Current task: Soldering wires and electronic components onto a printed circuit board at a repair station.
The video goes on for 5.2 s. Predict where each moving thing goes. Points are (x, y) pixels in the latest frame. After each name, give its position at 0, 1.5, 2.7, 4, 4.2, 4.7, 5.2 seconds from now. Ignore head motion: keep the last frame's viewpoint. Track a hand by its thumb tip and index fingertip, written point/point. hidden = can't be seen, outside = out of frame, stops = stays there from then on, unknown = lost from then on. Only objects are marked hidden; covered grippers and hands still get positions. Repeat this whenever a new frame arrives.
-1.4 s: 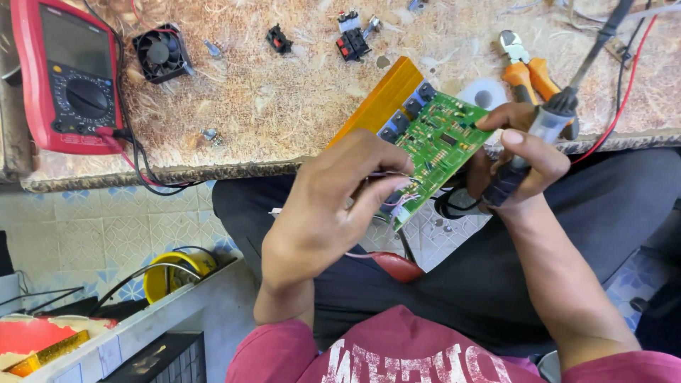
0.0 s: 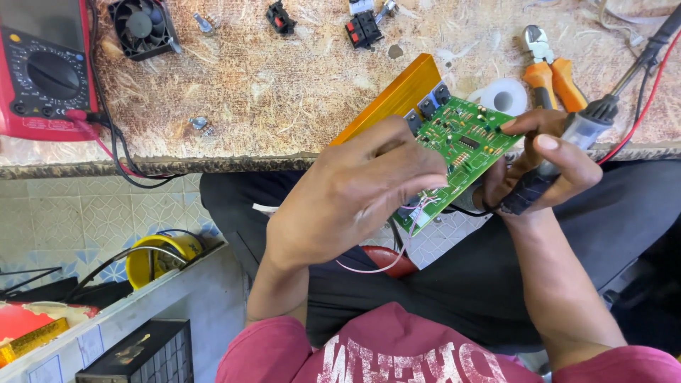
green circuit board with orange heatsink: (438, 140) (441, 144) (423, 141) (423, 143) (417, 147) (422, 145) (434, 138)
soldering iron: (585, 130) (575, 128) (579, 132) (572, 131) (568, 130) (568, 133) (573, 134)
white ribbon wire: (266, 210) (305, 157) (334, 266) (442, 279) (427, 294) (346, 262) (307, 191)
left hand: (435, 178)/(440, 174) (417, 185)/(442, 168) (531, 353)/(522, 349) outside outside (503, 360)/(507, 344) (440, 187)/(440, 184)
right hand: (505, 159)/(547, 149) (502, 153)/(538, 151) (501, 159)/(543, 150) (498, 150)/(535, 149) (496, 154)/(531, 150) (499, 153)/(535, 152) (501, 155)/(538, 152)

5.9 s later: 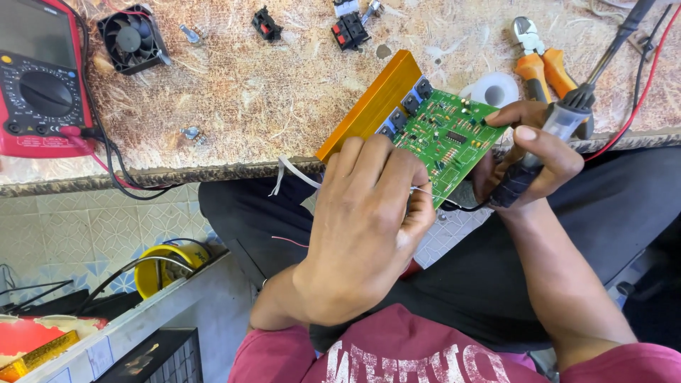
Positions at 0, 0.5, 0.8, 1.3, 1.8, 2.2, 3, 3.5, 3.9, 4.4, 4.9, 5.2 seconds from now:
green circuit board with orange heatsink: (424, 130) (429, 128) (430, 130) (432, 129) (428, 128) (421, 135) (421, 125) (394, 102) (396, 100) (403, 99) (417, 116) (410, 114)
soldering iron: (564, 121) (559, 121) (559, 122) (560, 122) (557, 121) (546, 126) (556, 73) outside outside outside (560, 47) (560, 47)
white ribbon wire: (304, 177) (311, 187) (316, 180) (312, 185) (316, 186) (306, 180) (286, 194) (253, 168) (257, 162) (265, 156) (291, 171) (288, 170)
left hand: (409, 181)/(411, 186) (417, 178)/(415, 187) (420, 179)/(415, 190) (421, 177)/(416, 188) (423, 186)/(420, 193) (425, 188)/(425, 180) (403, 164)/(407, 165) (350, 105)/(351, 113) (355, 98)/(355, 115) (358, 96)/(359, 110) (413, 171)/(408, 174) (408, 176)/(403, 177)
right hand: (495, 145)/(526, 141) (491, 145)/(525, 141) (488, 146)/(524, 142) (487, 146)/(526, 142) (489, 142)/(524, 139) (481, 145)/(513, 140) (480, 115)/(516, 84) (448, 75)/(471, 10) (444, 71)/(470, 13) (448, 70)/(478, 19) (505, 103)/(526, 64) (507, 106)/(531, 68)

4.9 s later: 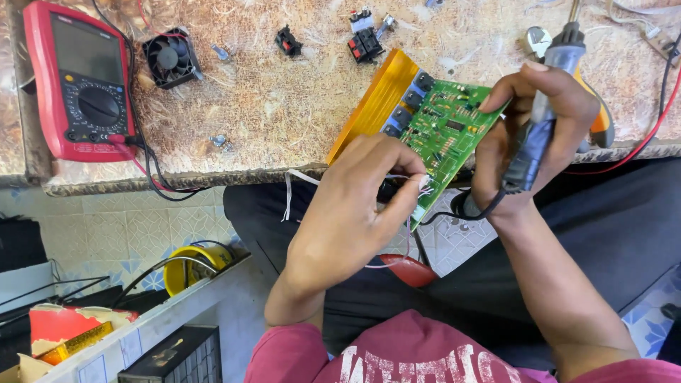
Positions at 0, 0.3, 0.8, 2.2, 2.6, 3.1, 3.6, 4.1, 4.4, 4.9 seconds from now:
green circuit board with orange heatsink: (424, 128) (417, 126) (419, 128) (412, 118) (415, 119) (413, 120) (415, 120) (415, 119) (417, 124) (411, 132)
soldering iron: (561, 62) (559, 63) (561, 61) (541, 49) (541, 45) (541, 44) (547, 35) (546, 36) (563, 72) (496, 89)
white ribbon wire: (305, 178) (303, 177) (304, 172) (278, 155) (278, 152) (284, 143) (285, 139) (285, 137) (286, 141) (284, 144)
left hand: (419, 179)/(415, 182) (416, 184)/(411, 185) (413, 179)/(412, 183) (372, 132)/(368, 144) (376, 128)/(374, 140) (377, 156)/(379, 141) (376, 143)/(382, 131) (384, 142)/(383, 131) (388, 141)/(387, 126) (398, 145)/(397, 132)
right hand: (509, 115)/(529, 79) (509, 118)/(533, 82) (507, 115)/(532, 78) (462, 101)/(501, 66) (470, 96)/(499, 61) (469, 94)/(498, 58) (467, 88)/(502, 54) (465, 91)/(498, 56) (451, 109)/(506, 84) (409, 130)/(451, 105)

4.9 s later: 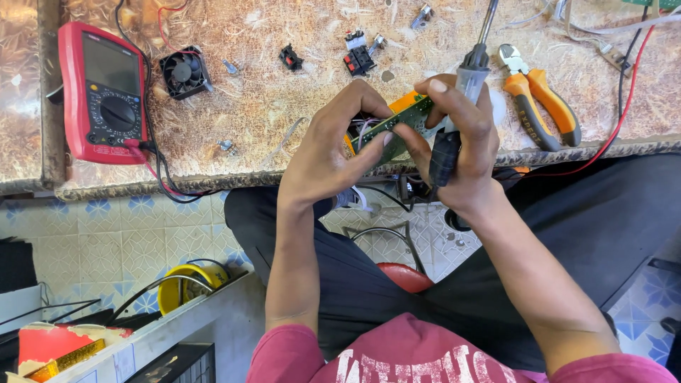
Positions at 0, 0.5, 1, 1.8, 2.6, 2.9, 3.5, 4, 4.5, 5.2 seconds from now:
green circuit board with orange heatsink: (400, 122) (400, 123) (402, 120) (420, 115) (421, 117) (422, 115) (423, 114) (423, 117) (414, 116) (406, 119)
soldering iron: (469, 83) (465, 88) (468, 89) (579, 230) (528, 237) (528, 237) (527, 234) (534, 234) (483, 219) (466, 198)
white ribbon wire: (289, 133) (290, 132) (290, 132) (300, 129) (301, 134) (305, 132) (305, 131) (303, 134) (291, 131) (280, 135)
right hand: (398, 124)/(432, 96) (401, 127)/(433, 100) (404, 127)/(434, 100) (579, 236)/(599, 235) (524, 247)/(542, 242) (524, 247)/(541, 242) (522, 245)/(539, 240) (536, 247)/(552, 241) (494, 230)/(514, 226) (470, 211)/(489, 201)

